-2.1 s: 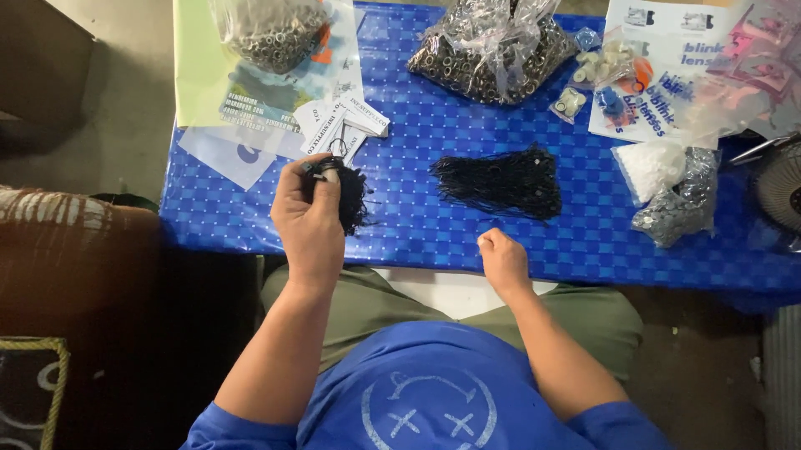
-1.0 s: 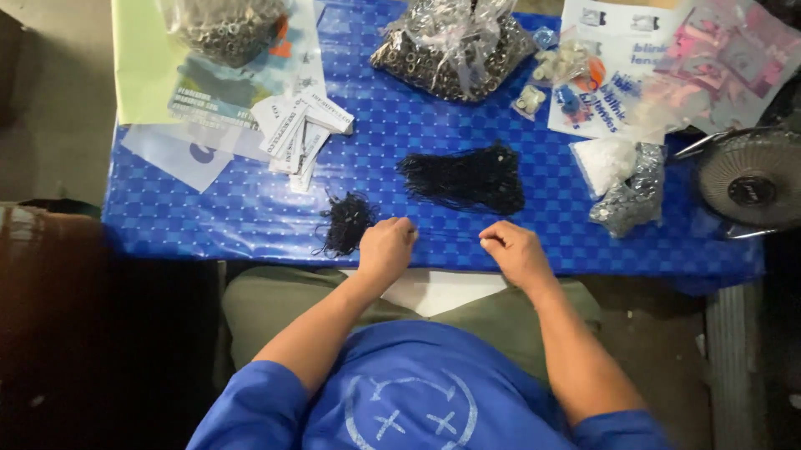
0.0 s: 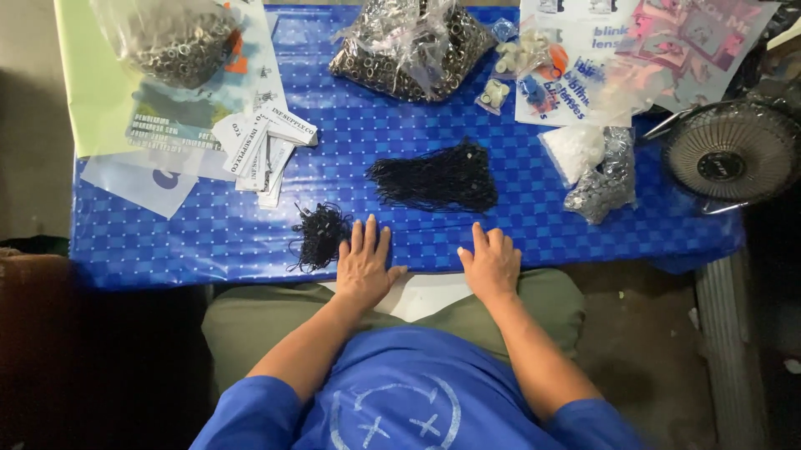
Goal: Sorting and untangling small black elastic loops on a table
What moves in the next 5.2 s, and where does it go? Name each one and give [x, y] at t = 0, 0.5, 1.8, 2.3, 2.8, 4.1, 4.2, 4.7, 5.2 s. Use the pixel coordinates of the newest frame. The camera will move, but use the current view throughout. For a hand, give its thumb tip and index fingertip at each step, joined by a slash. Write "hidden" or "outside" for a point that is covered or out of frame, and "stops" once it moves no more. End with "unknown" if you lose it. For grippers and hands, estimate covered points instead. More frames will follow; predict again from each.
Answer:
tangled bunch of black elastic loops: [320, 235] [320, 235] [319, 227] [296, 226] [280, 223] [311, 243] [309, 244] [306, 246] [313, 249]
single black elastic loop: hidden hidden [355, 230] [360, 241] [390, 231] [423, 220] [424, 221] [422, 217] [421, 213]
left hand: [405, 267]/[386, 230] [413, 244]/[391, 205] [312, 210]/[315, 204] [284, 200]/[285, 201] [264, 198]/[262, 203] [301, 223]/[299, 226] [299, 225]/[295, 228] [296, 227]/[295, 231] [302, 230]/[302, 232]
right hand: [462, 251]/[478, 229] [461, 242]/[481, 218] [363, 234]/[357, 229] [397, 245]/[388, 239] [432, 232]/[429, 224] [465, 231]/[472, 218] [473, 233]/[479, 218] [466, 236]/[471, 223] [407, 250]/[408, 226]

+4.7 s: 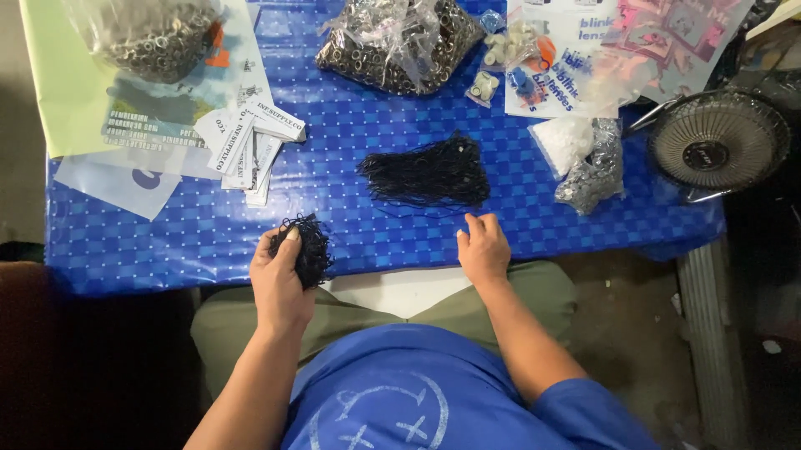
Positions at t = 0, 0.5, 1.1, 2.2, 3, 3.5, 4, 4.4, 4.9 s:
tangled bunch of black elastic loops: [308, 249] [314, 252] [326, 246] [326, 233] [278, 210] [299, 229] [298, 231] [305, 236] [309, 243]
single black elastic loop: hidden hidden hidden [366, 231] [406, 211] [385, 203] [414, 211] [421, 209] [424, 209]
left hand: [297, 230]/[296, 234] [304, 233]/[303, 235] [330, 230]/[315, 224] [320, 211]/[313, 203] [267, 190]/[254, 188] [292, 213]/[281, 212] [293, 214]/[281, 214] [299, 219]/[287, 219] [303, 227]/[292, 226]
right hand: [463, 233]/[468, 220] [406, 248]/[406, 224] [393, 243]/[393, 218] [376, 234]/[366, 228] [446, 224]/[445, 218] [378, 196]/[374, 202] [448, 226]/[447, 223] [467, 219]/[467, 217] [465, 225]/[465, 214]

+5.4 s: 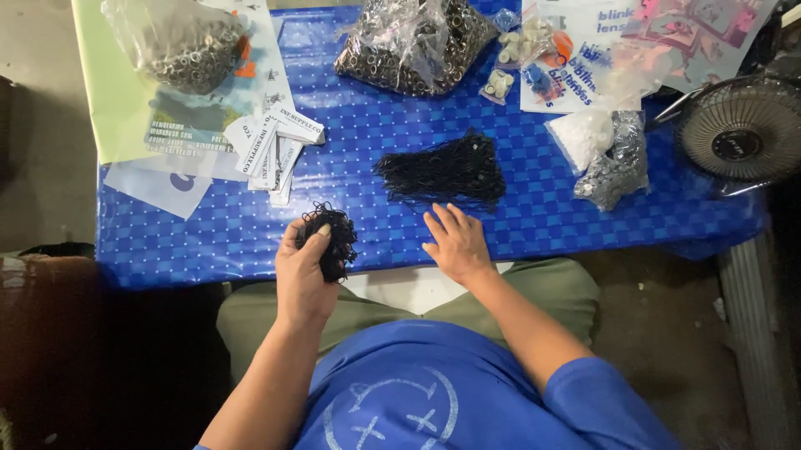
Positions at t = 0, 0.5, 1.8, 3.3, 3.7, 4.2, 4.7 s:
single black elastic loop: hidden hidden [370, 212] [430, 208] [431, 207] [432, 209] hidden
left hand: [328, 227]/[317, 225] [340, 222]/[328, 217] [331, 210]/[319, 204] [320, 227]/[310, 227] [326, 229]/[315, 228] [326, 233]/[317, 231] [341, 222]/[331, 221]
right hand: [425, 241]/[426, 215] [455, 225]/[456, 211] [382, 222]/[375, 230] [411, 253]/[414, 222] [448, 244]/[457, 220] [418, 260]/[411, 238] [384, 246]/[376, 203]

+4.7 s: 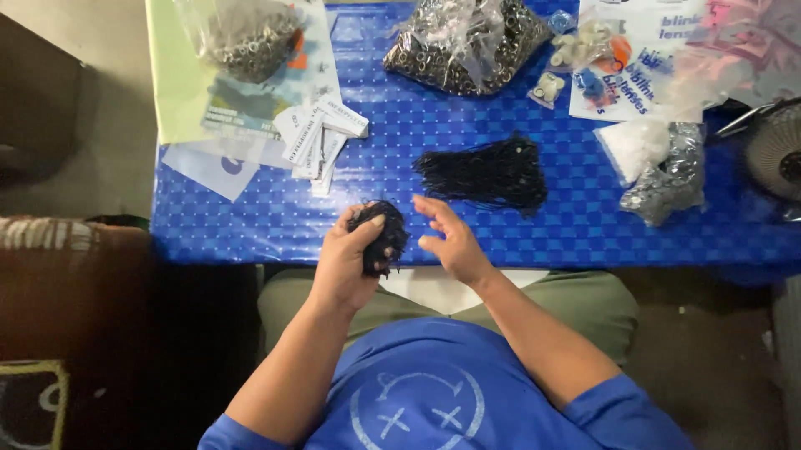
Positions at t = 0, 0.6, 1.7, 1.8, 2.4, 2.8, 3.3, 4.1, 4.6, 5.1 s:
tangled bunch of black elastic loops: [380, 236] [347, 199] [342, 227] [343, 230] [354, 241] [364, 239] [365, 225] [360, 235] stops
single black elastic loop: hidden [406, 194] [474, 223] [475, 224] [474, 218] [476, 215] hidden hidden hidden hidden
single black elastic loop: hidden hidden [399, 211] [399, 211] [399, 211] [399, 211] [399, 211] [403, 216] [414, 232] [462, 234]
left hand: [383, 216]/[373, 215] [346, 173]/[335, 174] [341, 210]/[331, 211] [342, 213]/[333, 213] [355, 228]/[349, 225] [362, 227]/[358, 224] [374, 240]/[361, 215] [414, 261]/[414, 234] [417, 260]/[411, 233] [430, 265]/[412, 234]
right hand: [419, 244]/[414, 201] [447, 213]/[441, 209] [517, 229]/[520, 225] [520, 228]/[524, 223] [428, 252]/[428, 220] [503, 249]/[519, 228] [475, 255]/[481, 232] [446, 252]/[447, 230] [426, 270]/[421, 244] [491, 266]/[500, 239]

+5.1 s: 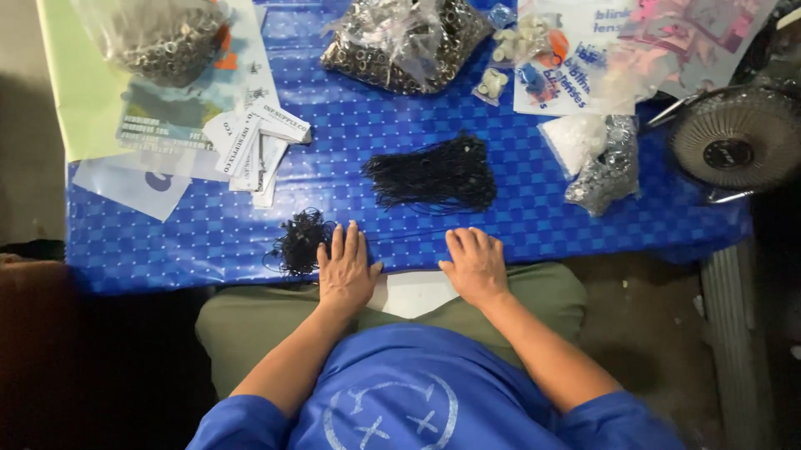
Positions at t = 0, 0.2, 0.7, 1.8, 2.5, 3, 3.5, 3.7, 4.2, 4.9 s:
tangled bunch of black elastic loops: [302, 241] [302, 241] [302, 241] [302, 241] [309, 212] [328, 236] [392, 278] [388, 286] [409, 296] [388, 302]
single black elastic loop: [405, 235] [417, 228] [436, 218] [438, 204] hidden hidden hidden hidden hidden hidden
left hand: [381, 266]/[360, 235] [389, 271]/[364, 235] [410, 289]/[398, 240] [432, 267]/[419, 225] [328, 229]/[310, 194] [335, 227]/[331, 213] [383, 253]/[378, 245] [392, 266]/[387, 257] [427, 282]/[421, 257] [397, 271]/[398, 265]
right hand: [442, 262]/[449, 234] [458, 257]/[469, 230] [460, 256]/[478, 228] [450, 244]/[463, 216] [452, 244]/[453, 217] [448, 245]/[444, 227] [429, 259]/[408, 258] [457, 269]/[444, 251] [440, 249]/[429, 231] [464, 260]/[457, 253]

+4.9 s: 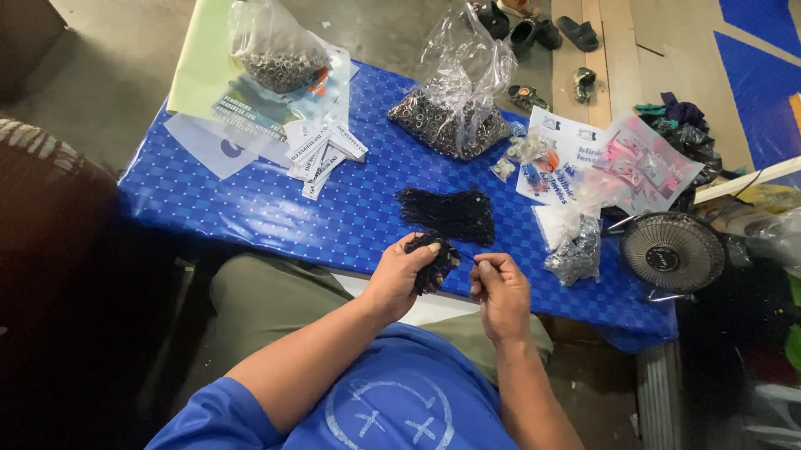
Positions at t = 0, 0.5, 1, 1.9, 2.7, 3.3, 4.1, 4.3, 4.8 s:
tangled bunch of black elastic loops: [433, 261] [434, 261] [426, 260] [435, 262] [395, 237] [400, 248] [409, 249] stops
single black elastic loop: [466, 255] [467, 262] [469, 257] [499, 201] [461, 231] [448, 240] hidden hidden hidden
single black elastic loop: hidden hidden hidden hidden hidden hidden [430, 254] [440, 246] [455, 225]
left hand: [440, 246]/[440, 244] [441, 249]/[440, 249] [434, 252]/[431, 246] [443, 259]/[436, 252] [400, 233]/[395, 229] [405, 245]/[402, 238] [414, 242]/[408, 240] stops
right hand: [481, 263]/[477, 258] [484, 262]/[477, 256] [498, 257]/[496, 253] [568, 145]/[565, 153] [461, 218]/[457, 219] [489, 248]/[488, 246] [442, 260]/[436, 251] [457, 248]/[453, 244] [487, 226]/[480, 217]

